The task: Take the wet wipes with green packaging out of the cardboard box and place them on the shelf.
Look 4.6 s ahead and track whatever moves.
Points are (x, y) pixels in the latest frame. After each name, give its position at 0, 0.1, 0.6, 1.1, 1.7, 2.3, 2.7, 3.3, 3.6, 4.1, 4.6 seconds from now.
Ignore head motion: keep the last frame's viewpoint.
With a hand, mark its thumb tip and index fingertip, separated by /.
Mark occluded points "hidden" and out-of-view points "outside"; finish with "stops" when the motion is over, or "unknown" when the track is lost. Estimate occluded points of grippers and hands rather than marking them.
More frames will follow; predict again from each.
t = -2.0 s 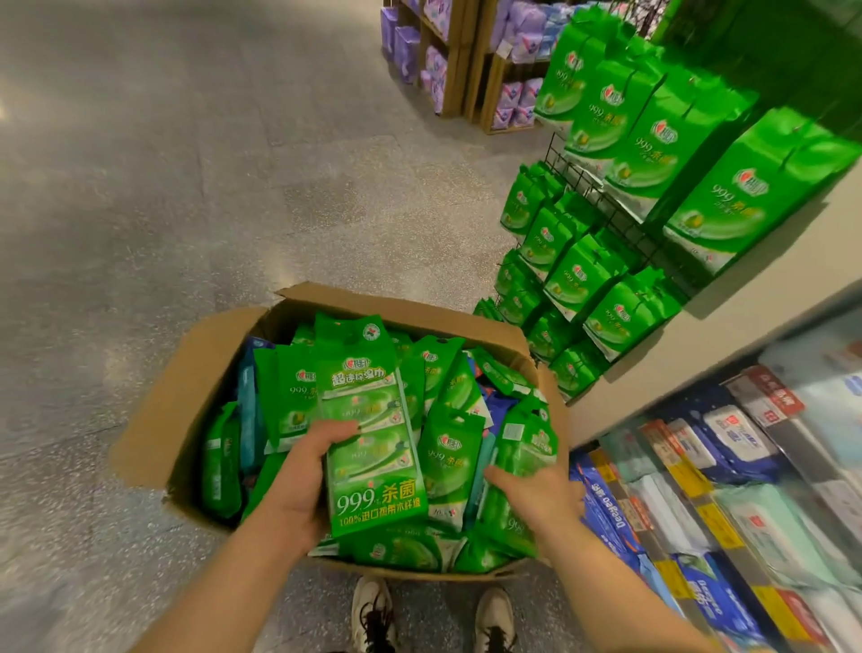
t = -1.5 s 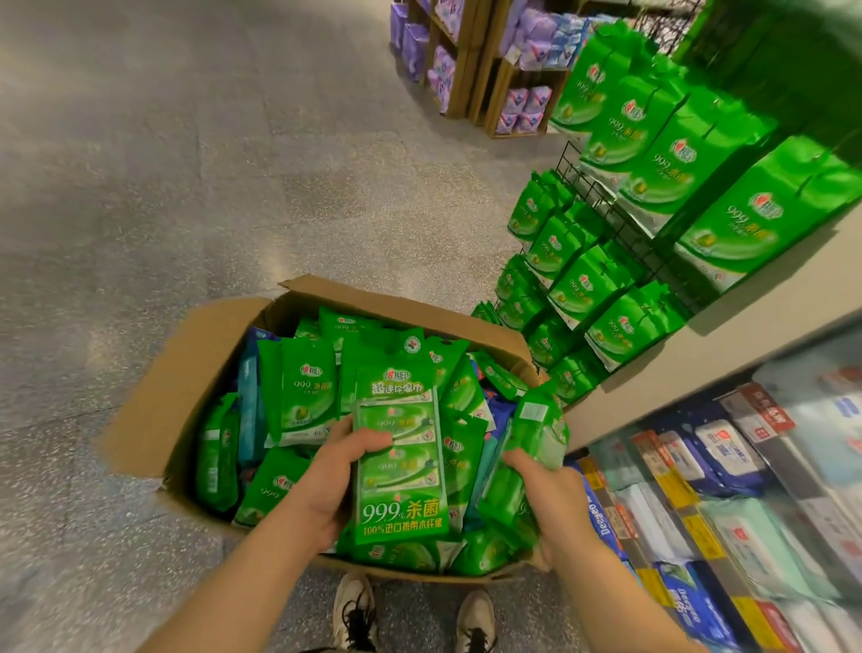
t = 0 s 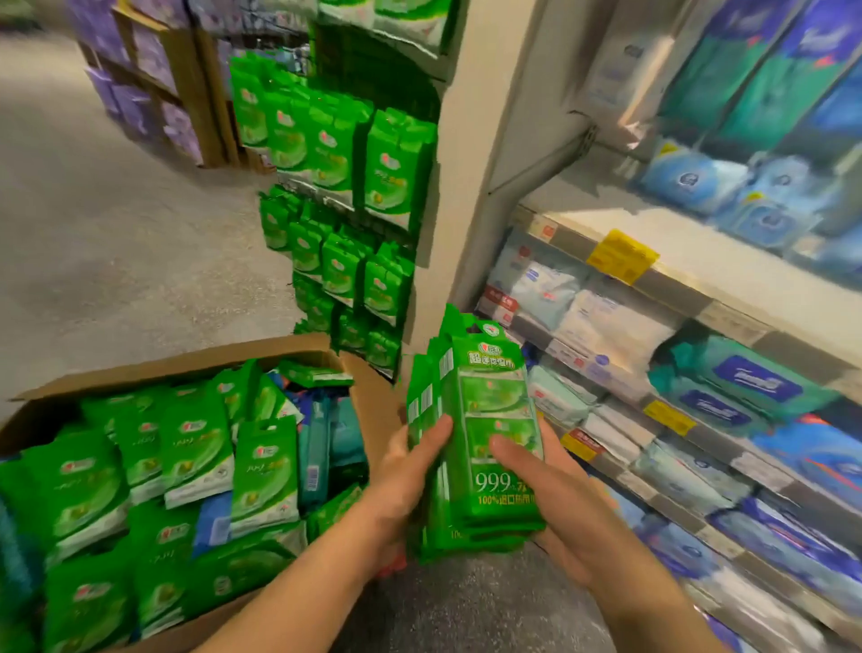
large green wet wipes multipack: (490, 424) (566, 446) outside outside outside outside outside outside outside outside outside
large green wet wipes multipack: (438, 464) (497, 478) (843, 599) outside outside outside outside outside outside outside outside
large green wet wipes multipack: (418, 444) (477, 455) (812, 531) outside outside hidden hidden hidden hidden hidden hidden
left hand: (460, 421)/(446, 421) (525, 445)/(500, 439) outside/(859, 527) outside outside outside outside outside outside outside outside
right hand: (487, 445)/(493, 405) (559, 460)/(558, 428) outside outside outside outside outside outside outside outside outside

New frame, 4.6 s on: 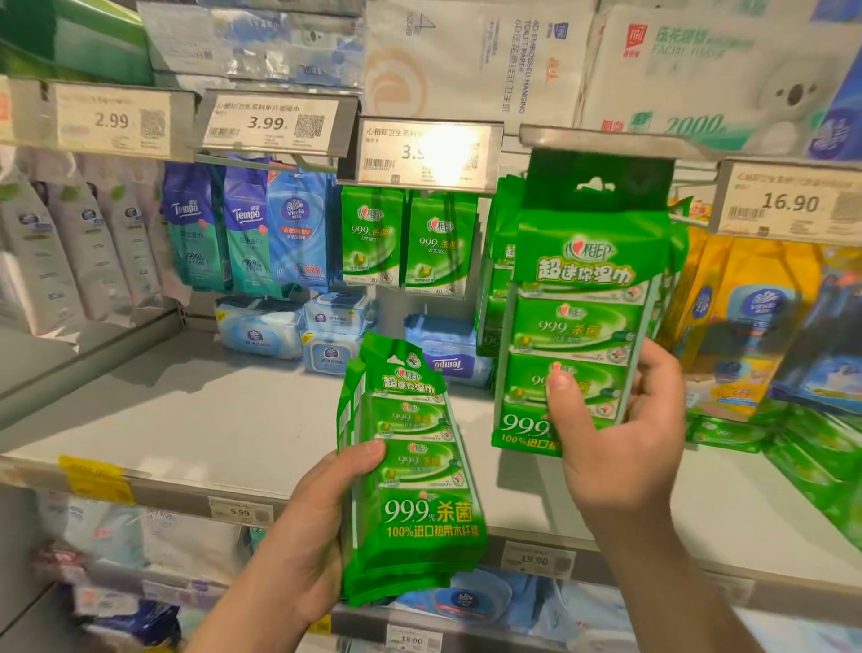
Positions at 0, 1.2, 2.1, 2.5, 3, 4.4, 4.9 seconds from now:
large green wet wipes multipack: (579, 316) (536, 297) (542, 280) stops
large green wet wipes multipack: (415, 460) (402, 460) (413, 463) (490, 468) (659, 423) (706, 339) (662, 317)
large green wet wipes multipack: hidden hidden hidden (405, 495) (442, 450) (479, 457) (490, 458)
left hand: (410, 463)/(421, 450) (397, 472)/(421, 441) (407, 464)/(430, 441) (459, 499)/(450, 454) (464, 485)/(456, 429) (507, 496)/(489, 432) (522, 497)/(504, 432)
right hand: (554, 366)/(605, 342) (542, 344)/(548, 349) (495, 416)/(479, 453) (493, 488)/(488, 475) (651, 449)/(637, 432) (691, 345)/(682, 357) (659, 339)/(653, 369)

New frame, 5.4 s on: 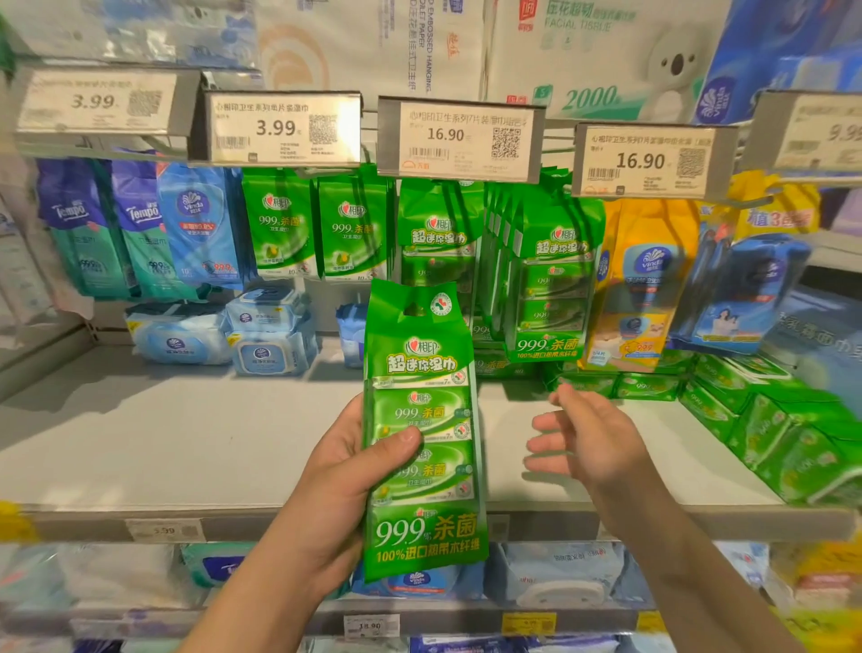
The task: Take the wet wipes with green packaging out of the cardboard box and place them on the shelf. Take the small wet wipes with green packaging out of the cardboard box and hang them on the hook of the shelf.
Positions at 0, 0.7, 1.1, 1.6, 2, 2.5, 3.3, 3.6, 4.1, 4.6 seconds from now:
large green wet wipes multipack: (423, 431) (437, 386) (455, 331) (470, 304) (461, 303) (449, 290) (442, 283) (430, 284) stops
left hand: (436, 453)/(433, 399) (446, 408)/(430, 362) (415, 420)/(413, 374) (422, 373)/(421, 327) (425, 373)/(428, 342) (420, 348)/(427, 324) (409, 361)/(404, 326) (404, 371)/(392, 345) (367, 450)/(352, 415) outside
right hand: (556, 386)/(545, 406) (448, 455)/(447, 419) (462, 409)/(463, 366) (470, 353)/(475, 317) (469, 350)/(469, 335) (451, 343)/(458, 334) (450, 379)/(461, 354) (459, 399)/(457, 395) (442, 443)/(431, 428) (188, 587)/(178, 548)

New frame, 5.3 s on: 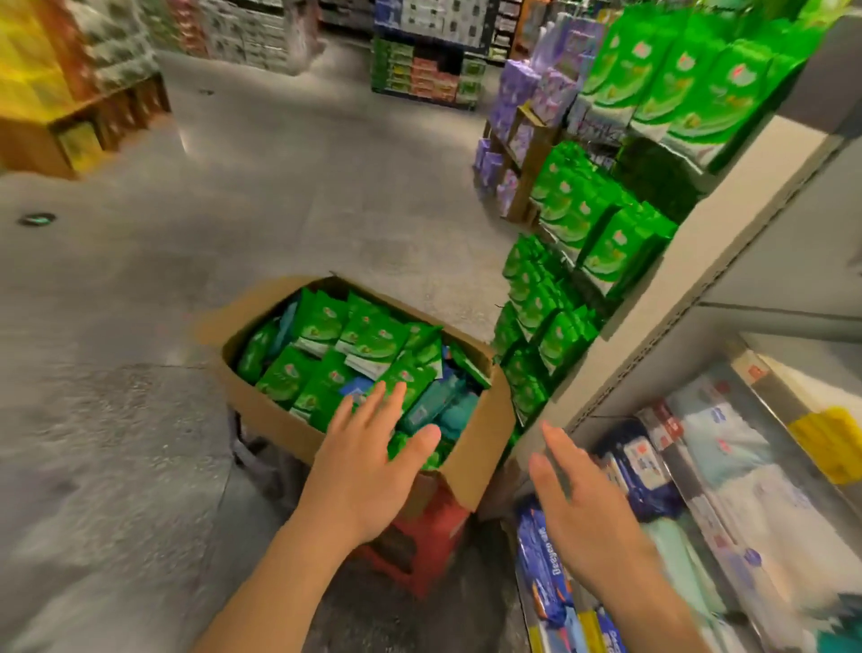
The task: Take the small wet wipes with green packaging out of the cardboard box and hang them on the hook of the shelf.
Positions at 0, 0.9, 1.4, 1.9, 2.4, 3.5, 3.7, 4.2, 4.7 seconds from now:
small green wet wipes pack: (404, 386) (404, 386) (393, 379) (395, 385) (381, 344) (288, 312) hidden hidden hidden
small green wet wipes pack: (377, 345) (377, 345) (377, 345) (377, 345) (377, 345) (329, 333) (309, 331) (274, 337) (275, 334)
small green wet wipes pack: hidden hidden hidden hidden hidden (293, 353) (293, 353) (317, 386) (324, 356)
left hand: (432, 425)/(403, 375) (373, 311)/(359, 310) (346, 302)/(349, 314) (352, 328)/(357, 335) (372, 326)/(373, 344) (309, 298)/(320, 320) (305, 311)/(310, 319) (271, 314)/(276, 321) (278, 316)/(277, 318)
right hand: (538, 452)/(539, 413) (437, 318)/(440, 310) (385, 371)/(423, 383) (392, 388)/(408, 394) (392, 348)/(400, 351) (313, 313)/(326, 312) (296, 315)/(314, 320) (322, 375)/(344, 353) (341, 343)/(345, 340)

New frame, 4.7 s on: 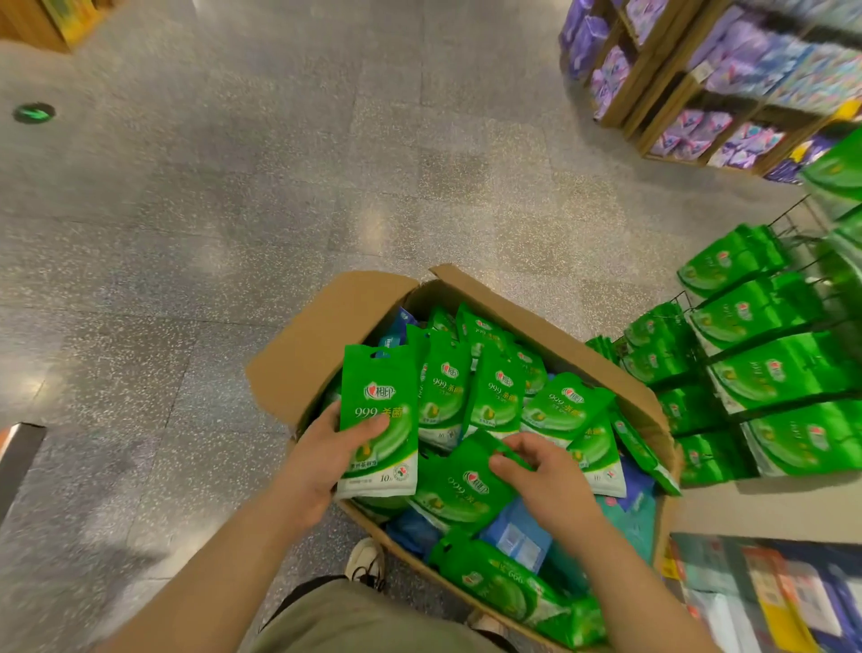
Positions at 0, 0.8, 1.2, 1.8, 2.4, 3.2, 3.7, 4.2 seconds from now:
small green wet wipes pack: (379, 421) (448, 418) hidden hidden hidden hidden hidden hidden
small green wet wipes pack: (465, 485) (496, 477) (454, 464) (428, 430) (428, 431) hidden hidden hidden
small green wet wipes pack: (496, 582) (496, 582) (496, 582) (509, 536) (485, 424) (395, 443) (409, 430) hidden
small green wet wipes pack: (496, 393) (496, 393) (496, 393) (496, 393) (495, 394) (494, 395) (475, 410) (437, 427)
left hand: (393, 422)/(384, 405) (474, 417)/(445, 409) (466, 456)/(451, 433) (438, 426)/(428, 407) (449, 409)/(443, 401) (400, 443)/(410, 429) (430, 411)/(444, 405) (437, 422)/(460, 413)
right hand: (488, 458)/(495, 456) (528, 398)/(535, 406) (543, 430)/(538, 437) (538, 556)/(537, 519) (503, 437)/(524, 398) (463, 403)/(491, 416) (486, 409)/(500, 376) (550, 398)/(572, 404)

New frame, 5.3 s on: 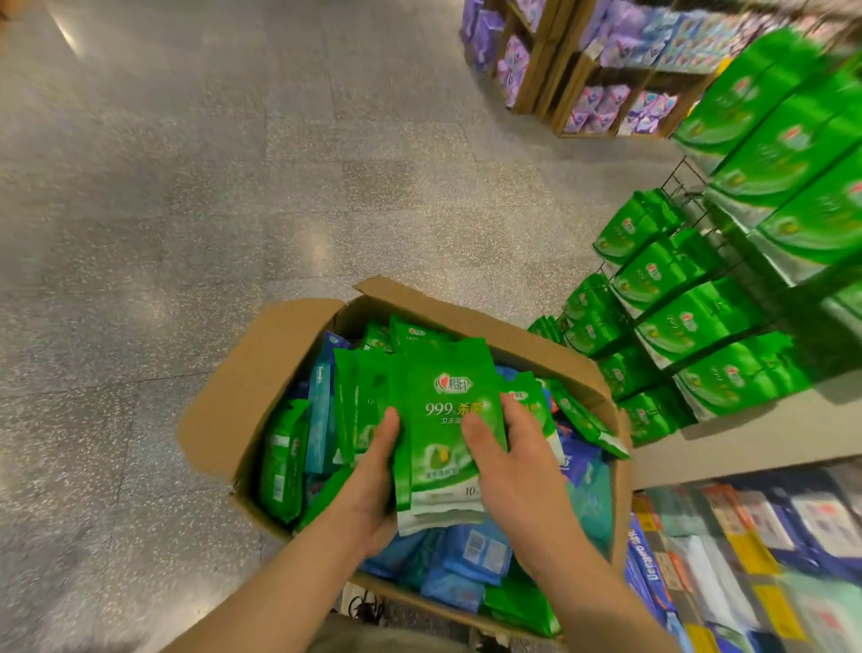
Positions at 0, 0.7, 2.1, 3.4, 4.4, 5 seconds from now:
small green wet wipes pack: (453, 424) (428, 442) outside hidden hidden hidden
small green wet wipes pack: (532, 411) (520, 416) outside hidden hidden hidden
left hand: (422, 412)/(458, 419) (379, 400)/(442, 423) outside unknown
right hand: (463, 409)/(462, 389) (499, 431)/(545, 422) outside unknown

